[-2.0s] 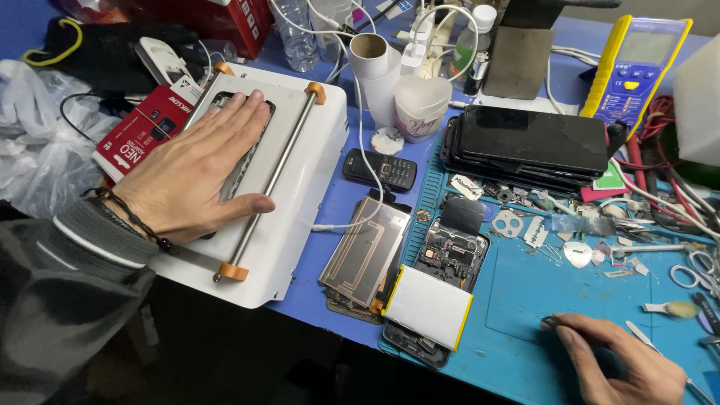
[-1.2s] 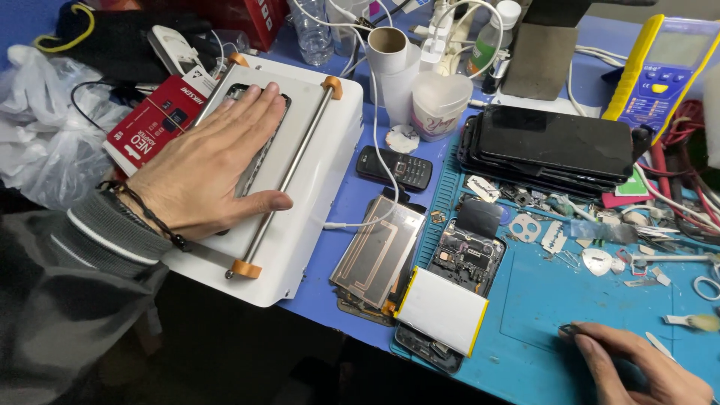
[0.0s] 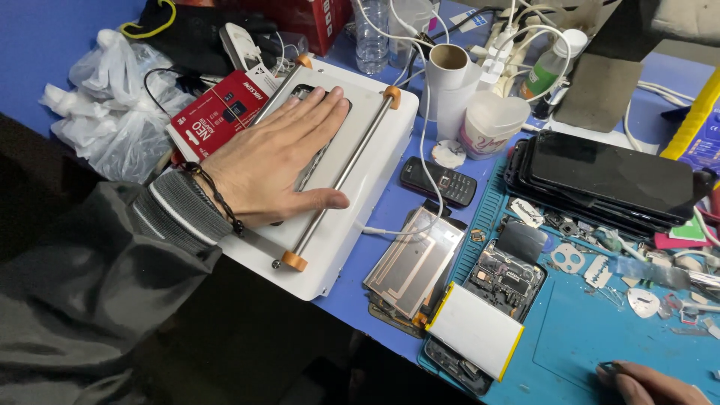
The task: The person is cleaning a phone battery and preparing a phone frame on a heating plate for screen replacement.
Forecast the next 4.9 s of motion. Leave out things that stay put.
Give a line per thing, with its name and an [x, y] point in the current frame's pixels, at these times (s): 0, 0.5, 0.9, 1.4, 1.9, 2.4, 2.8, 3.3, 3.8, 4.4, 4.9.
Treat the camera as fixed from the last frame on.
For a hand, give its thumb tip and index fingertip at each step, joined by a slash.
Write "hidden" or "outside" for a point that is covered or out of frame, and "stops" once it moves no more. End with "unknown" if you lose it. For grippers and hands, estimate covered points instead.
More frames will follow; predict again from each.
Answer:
left hand: [346, 202]/[342, 102] [344, 201]/[342, 102] [345, 201]/[343, 101] [345, 202]/[342, 103] [345, 201]/[342, 102] [344, 202]/[340, 103] [345, 201]/[341, 102] [338, 203]/[336, 104] [290, 134]/[259, 101] [315, 160]/[247, 142] [320, 163]/[247, 142]

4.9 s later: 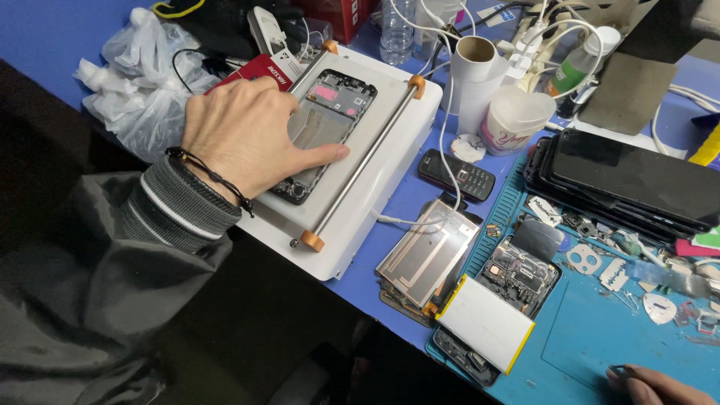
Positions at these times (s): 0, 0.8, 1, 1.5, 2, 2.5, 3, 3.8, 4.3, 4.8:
small dark pry tool: [618, 370] [617, 372] [618, 374] [618, 373] [620, 376] [626, 374] [631, 376] [626, 376] [610, 373] [610, 375]
right hand: [632, 381]/[620, 371] [631, 386]/[623, 372] [632, 387]/[622, 374] [633, 389]/[624, 375] [636, 386]/[624, 377] [640, 382]/[629, 375] [652, 389]/[643, 374] [645, 392]/[635, 377] [621, 384]/[614, 372] [625, 386]/[618, 375]

